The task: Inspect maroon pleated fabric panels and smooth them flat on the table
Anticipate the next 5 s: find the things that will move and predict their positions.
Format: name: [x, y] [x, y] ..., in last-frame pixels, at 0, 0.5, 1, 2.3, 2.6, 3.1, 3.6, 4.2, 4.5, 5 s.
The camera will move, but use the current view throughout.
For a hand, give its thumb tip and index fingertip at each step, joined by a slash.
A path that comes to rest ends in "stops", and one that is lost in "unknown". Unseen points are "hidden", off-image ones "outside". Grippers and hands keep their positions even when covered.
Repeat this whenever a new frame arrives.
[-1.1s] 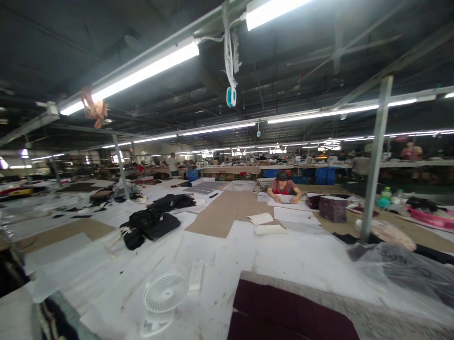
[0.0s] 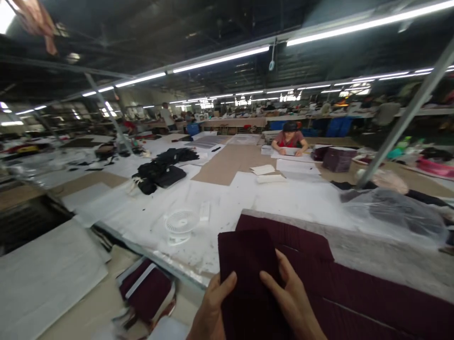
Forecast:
stack of maroon fabric panels: [250, 283] [250, 294] [252, 297] [255, 310] [255, 311] [253, 310] [251, 310] [245, 309] [247, 307] [250, 309]
left hand: [236, 271]/[242, 261] [238, 275]/[238, 254] [238, 281]/[236, 256] [244, 293]/[248, 274] [244, 293]/[248, 276] [239, 290]/[243, 270] [241, 287]/[244, 264] [235, 289]/[241, 278] [235, 284]/[240, 268] [217, 271]/[243, 269]
right hand: [261, 267]/[264, 246] [267, 280]/[265, 258] [268, 278]/[273, 287] [272, 278]/[278, 292] [274, 278]/[279, 289] [272, 277]/[276, 290] [269, 276]/[270, 262] [268, 282]/[265, 265] [261, 286]/[254, 274] [260, 285]/[252, 273]

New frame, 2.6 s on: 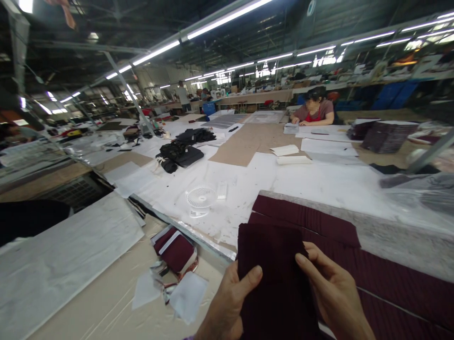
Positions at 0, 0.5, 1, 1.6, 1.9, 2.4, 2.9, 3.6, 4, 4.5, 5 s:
stack of maroon fabric panels: [275, 281] [272, 281] [270, 280] [264, 279] [266, 277] [268, 279] [270, 277] [267, 274] stops
left hand: [265, 265]/[268, 250] [258, 261]/[263, 245] [260, 260]/[263, 240] [255, 260]/[261, 251] [255, 256]/[260, 243] [236, 243]/[262, 244] [233, 241]/[254, 234] [230, 240]/[256, 233] [231, 239]/[250, 230] [233, 245]/[245, 232] [255, 257]/[254, 235]
right hand: [296, 256]/[300, 267] [294, 255]/[297, 266] [291, 253]/[291, 240] [289, 259]/[286, 243] [282, 261]/[273, 249] [280, 260]/[271, 249] [283, 259]/[274, 249] [278, 256]/[269, 248] [282, 256]/[271, 252] [275, 259]/[267, 245] [276, 258]/[269, 241]

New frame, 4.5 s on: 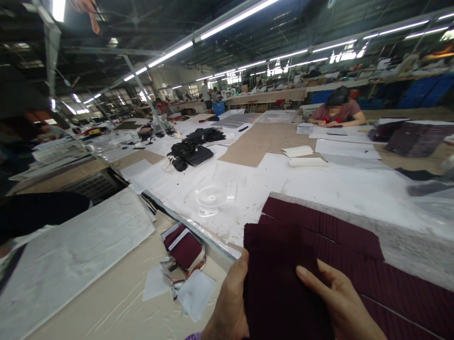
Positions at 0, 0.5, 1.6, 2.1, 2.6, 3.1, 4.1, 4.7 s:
left hand: [248, 249]/[259, 236] [272, 265]/[269, 240] [244, 241]/[259, 231] [240, 237]/[256, 225] [266, 263]/[267, 242] [268, 268]/[268, 244] [239, 235]/[255, 229] [243, 244]/[258, 233]
right hand: [294, 269]/[283, 253] [295, 268]/[286, 247] [293, 263]/[285, 249] [294, 262]/[284, 250] [288, 261]/[279, 255] [296, 263]/[292, 240] [289, 260]/[279, 245] [289, 261]/[281, 247]

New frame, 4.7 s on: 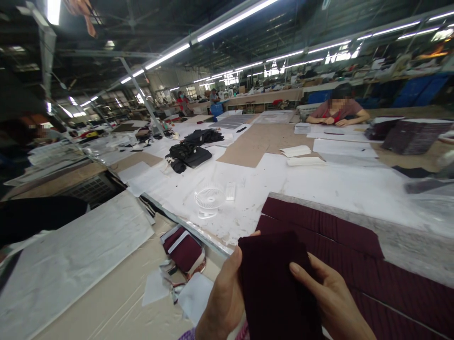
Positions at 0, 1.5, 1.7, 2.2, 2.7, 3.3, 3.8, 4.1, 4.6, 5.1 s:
stack of maroon fabric panels: [277, 287] [283, 304] [281, 298] [278, 281] [278, 284] [280, 292] [286, 293] [283, 293] [282, 287] [317, 267]
left hand: [243, 247]/[258, 235] [270, 286]/[272, 266] [268, 277]/[270, 259] [237, 241]/[250, 230] [234, 240]/[248, 230] [234, 242]/[248, 232] [237, 245]/[265, 242] [271, 269]/[260, 236] [274, 267]/[261, 234] [293, 248]/[282, 231]
right hand: [289, 263]/[281, 249] [320, 290]/[311, 268] [312, 295]/[301, 275] [291, 267]/[282, 254] [291, 271]/[278, 256] [291, 279]/[280, 259] [295, 275]/[285, 263] [294, 273]/[284, 259] [297, 267]/[288, 254] [337, 252]/[325, 251]

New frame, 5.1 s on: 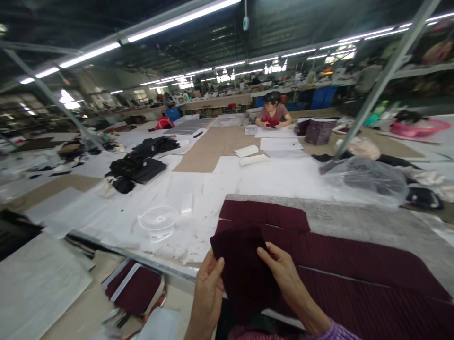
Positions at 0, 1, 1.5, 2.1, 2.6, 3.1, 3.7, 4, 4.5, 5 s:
stack of maroon fabric panels: [245, 268] [328, 220] [312, 219] stops
left hand: [223, 256]/[219, 239] [252, 241]/[245, 231] stops
right hand: [258, 249]/[253, 249] [317, 210]/[320, 217] [294, 208]/[297, 210] [295, 209]/[296, 209] [296, 209]/[296, 208] [296, 207]/[286, 205] [292, 208]/[287, 206] [293, 208]/[295, 208] stops

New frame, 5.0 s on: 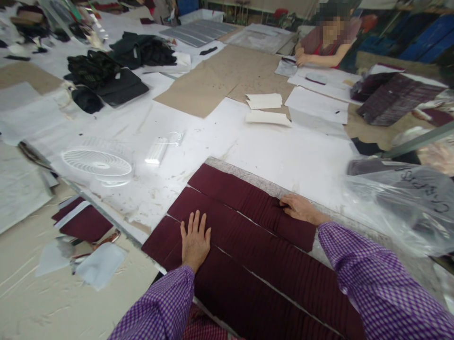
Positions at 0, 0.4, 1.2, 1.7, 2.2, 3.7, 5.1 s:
right hand: [281, 209]/[281, 207] [288, 210]/[288, 207] [290, 210]/[295, 212] [291, 210]/[294, 211] [287, 207]/[271, 198] [290, 212]/[296, 214] [296, 210]/[280, 201]

